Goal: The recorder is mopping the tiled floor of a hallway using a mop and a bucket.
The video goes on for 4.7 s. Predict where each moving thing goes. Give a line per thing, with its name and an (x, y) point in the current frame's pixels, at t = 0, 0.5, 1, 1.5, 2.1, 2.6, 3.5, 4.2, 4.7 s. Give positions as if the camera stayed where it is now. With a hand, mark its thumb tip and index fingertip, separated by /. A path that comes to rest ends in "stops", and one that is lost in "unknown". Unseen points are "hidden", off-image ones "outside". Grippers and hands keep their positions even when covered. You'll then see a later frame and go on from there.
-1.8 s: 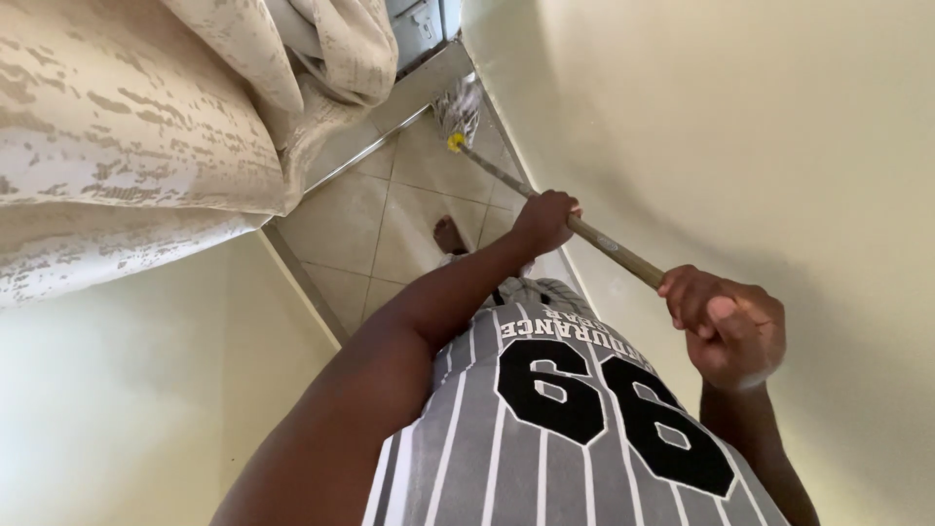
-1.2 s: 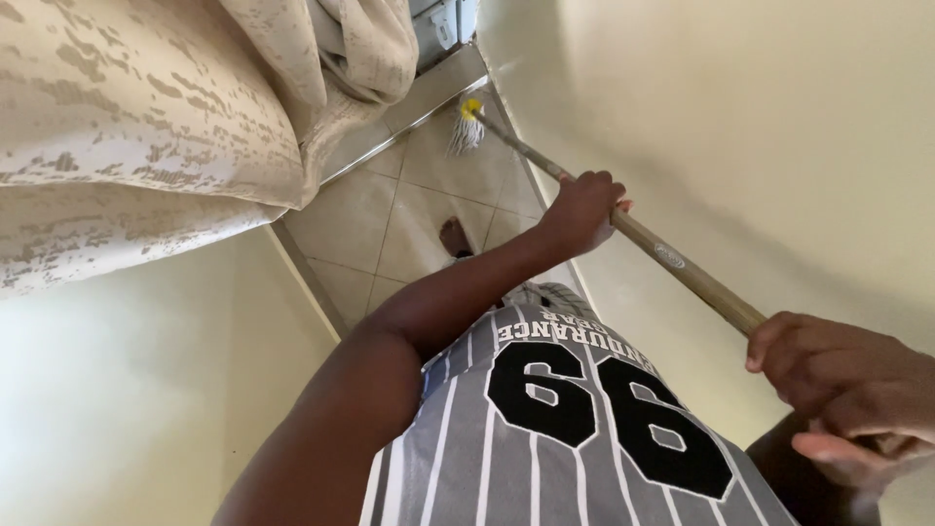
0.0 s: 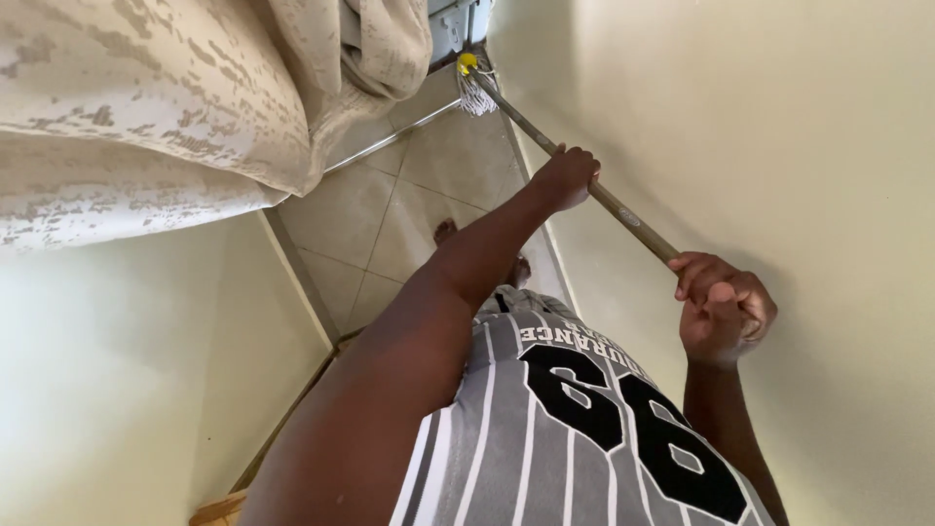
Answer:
string mop with long handle and yellow collar: (545, 143) (489, 160) (357, 202) (320, 217) (466, 257) (558, 258) (368, 267) (501, 300) (410, 336)
left hand: (588, 182)/(590, 181) (544, 182)/(540, 183) (420, 203)/(419, 202) (386, 210)/(384, 213) (516, 257)/(514, 257) (601, 265)/(593, 265) (428, 254)/(420, 260) (564, 295)/(556, 299) (460, 302)/(454, 300)
right hand: (727, 286)/(716, 307) (680, 264)/(675, 285) (498, 236)/(513, 254) (441, 242)/(463, 259) (625, 336)/(640, 353) (738, 384)/(722, 387) (489, 317)/(502, 325) (677, 377)/(692, 401) (534, 334)/(551, 344)

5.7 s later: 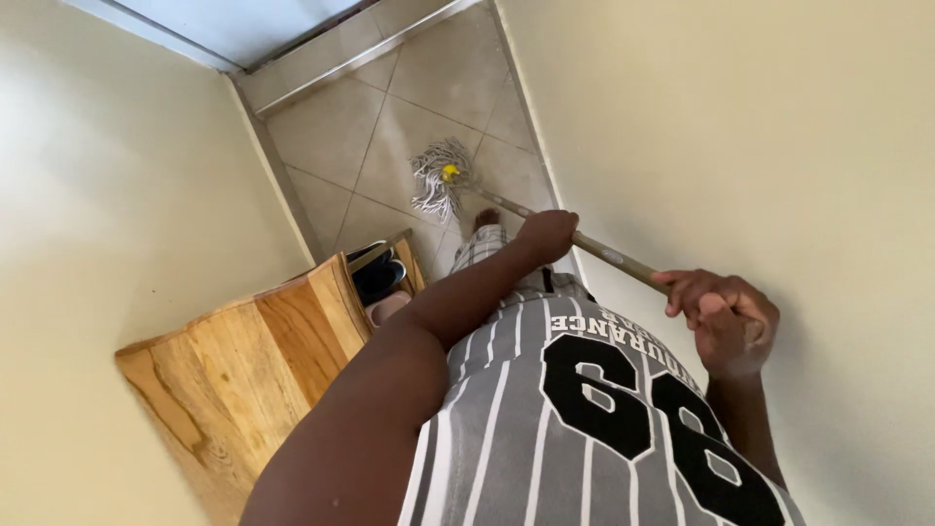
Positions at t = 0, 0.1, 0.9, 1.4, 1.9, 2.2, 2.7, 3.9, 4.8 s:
string mop with long handle and yellow collar: (519, 210) (502, 192) (494, 153) (464, 94) (488, 152) (540, 206) (504, 140) (547, 163) (583, 245)
left hand: (571, 233)/(566, 230) (552, 217)/(548, 215) (537, 208)/(538, 202) (498, 148)/(500, 145) (530, 185)/(516, 180) (571, 235)/(560, 231) (533, 182)/(523, 169) (568, 215)/(560, 195) (597, 302)/(597, 295)
right hand: (711, 296)/(702, 318) (690, 265)/(681, 285) (639, 257)/(630, 275) (572, 172)/(558, 183) (583, 262)/(580, 270) (634, 347)/(633, 361) (550, 253)/(553, 256) (606, 295)/(603, 265) (642, 405)/(642, 370)

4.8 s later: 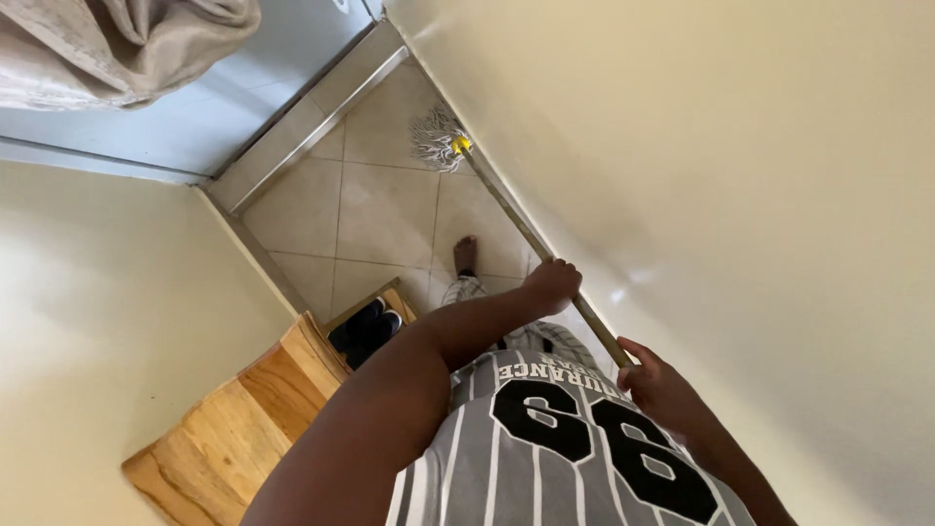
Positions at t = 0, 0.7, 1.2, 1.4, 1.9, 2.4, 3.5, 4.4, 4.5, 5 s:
string mop with long handle and yellow collar: (533, 241) (510, 221) (532, 275) (486, 241) (506, 274) (471, 267) (656, 408) (550, 390) (579, 421) outside
left hand: (566, 292)/(566, 285) (539, 267)/(533, 251) (575, 319)/(567, 311) (525, 270)/(519, 265) (568, 318)/(560, 306) (524, 292)/(517, 283) (700, 461)/(693, 451) (592, 399)/(581, 391) (623, 436)/(613, 427) outside
right hand: (623, 376)/(618, 343) (577, 335)/(574, 294) (629, 390)/(626, 354) (572, 341)/(564, 308) (622, 391)/(614, 357) (576, 359)/(567, 328) outside (695, 515)/(660, 463) outside/(699, 496) outside

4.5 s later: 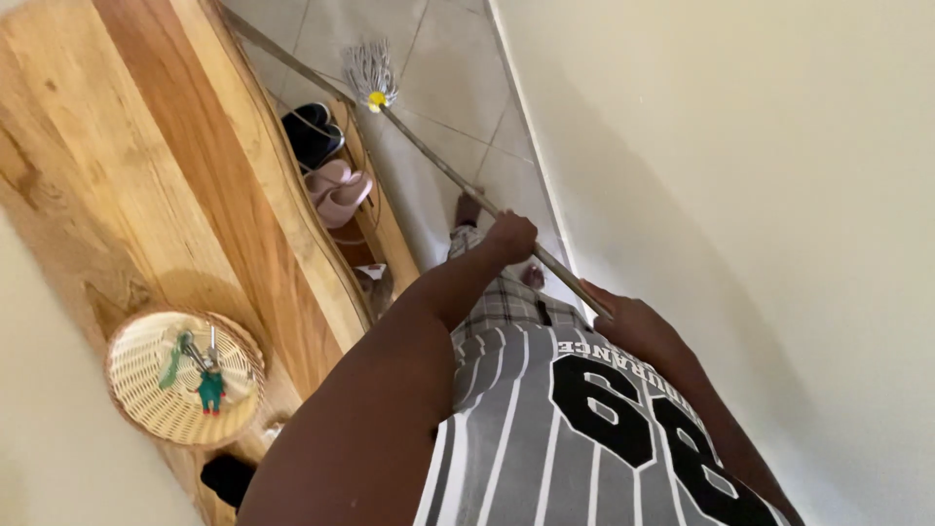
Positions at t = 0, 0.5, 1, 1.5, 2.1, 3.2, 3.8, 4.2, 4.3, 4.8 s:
string mop with long handle and yellow collar: (484, 203) (558, 322) (510, 249) (563, 307) (549, 232) (535, 318) (586, 401) (493, 282) (473, 279) (537, 392)
left hand: (528, 252)/(521, 244) (600, 363)/(595, 354) (545, 287)/(549, 278) (600, 357)/(602, 346) (564, 264)/(557, 245) (556, 361)/(556, 338) (626, 454)/(624, 444) (529, 312)/(524, 301) (506, 305)/(500, 290) (578, 428)/(569, 412)
right hand: (598, 325)/(580, 278) (690, 464)/(680, 433) (601, 373)/(597, 346) (672, 457)/(673, 431) (612, 367)/(610, 349) (606, 458)/(606, 417) outside (576, 415)/(573, 377) (552, 402)/(548, 360) outside/(639, 488)

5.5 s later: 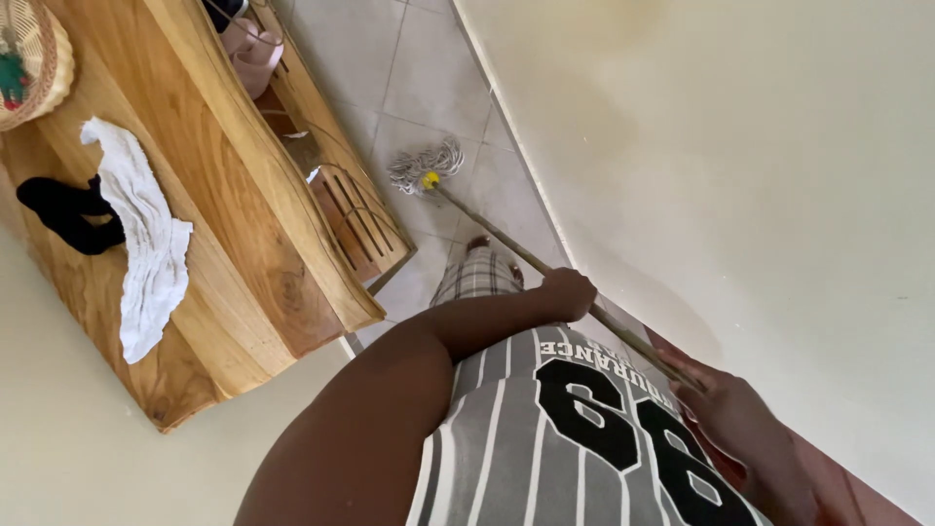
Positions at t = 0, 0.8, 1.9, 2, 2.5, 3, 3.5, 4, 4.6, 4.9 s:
string mop with long handle and yellow collar: (535, 262) (504, 203) (528, 186) (553, 224) (640, 412) (544, 321) (519, 373) (521, 378) (549, 397) (607, 473)
left hand: (579, 304)/(575, 302) (542, 265)/(537, 250) (547, 223)/(539, 205) (576, 274)/(567, 258) (670, 475)/(663, 468) (563, 360)/(562, 345) (543, 423)/(539, 415) (548, 419)/(544, 413) (571, 401)/(557, 387) (628, 501)/(619, 489)
right hand: (668, 382)/(659, 353) (606, 329)/(604, 309) (595, 330)/(595, 304) (619, 382)/(622, 354) outside (608, 480)/(616, 438) outside/(601, 515) outside/(618, 508) outside outside

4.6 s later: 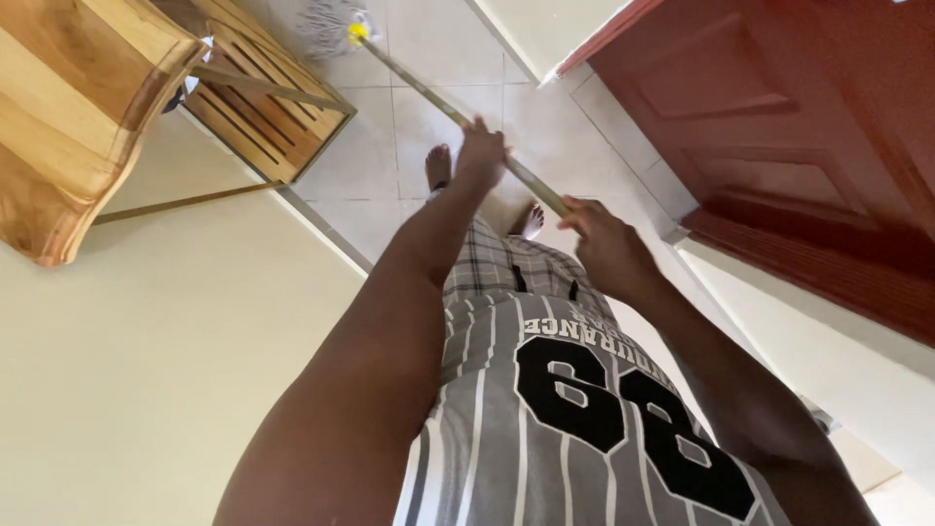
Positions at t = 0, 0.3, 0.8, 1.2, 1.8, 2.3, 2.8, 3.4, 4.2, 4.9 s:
string mop with long handle and yellow collar: (457, 118) (548, 184) (447, 79) (478, 83) (577, 191) (490, 163) (662, 265) (525, 204) (699, 323) (654, 271)
left hand: (512, 151)/(495, 144) (601, 234)/(590, 228) (483, 130)/(480, 109) (525, 155)/(518, 132) (629, 253)/(627, 248) (534, 203)/(532, 198) (711, 300)/(703, 295) (569, 233)/(565, 229) (739, 361)/(728, 350) (664, 298)/(658, 289)
right hand: (585, 248)/(567, 237) (694, 356)/(680, 328) (535, 211)/(528, 191) (569, 231)/(573, 208) (746, 350)/(747, 324) (631, 259)/(627, 238) (904, 404)/(887, 376) (677, 311)/(676, 283) (888, 495)/(875, 467) (787, 414)/(781, 388)

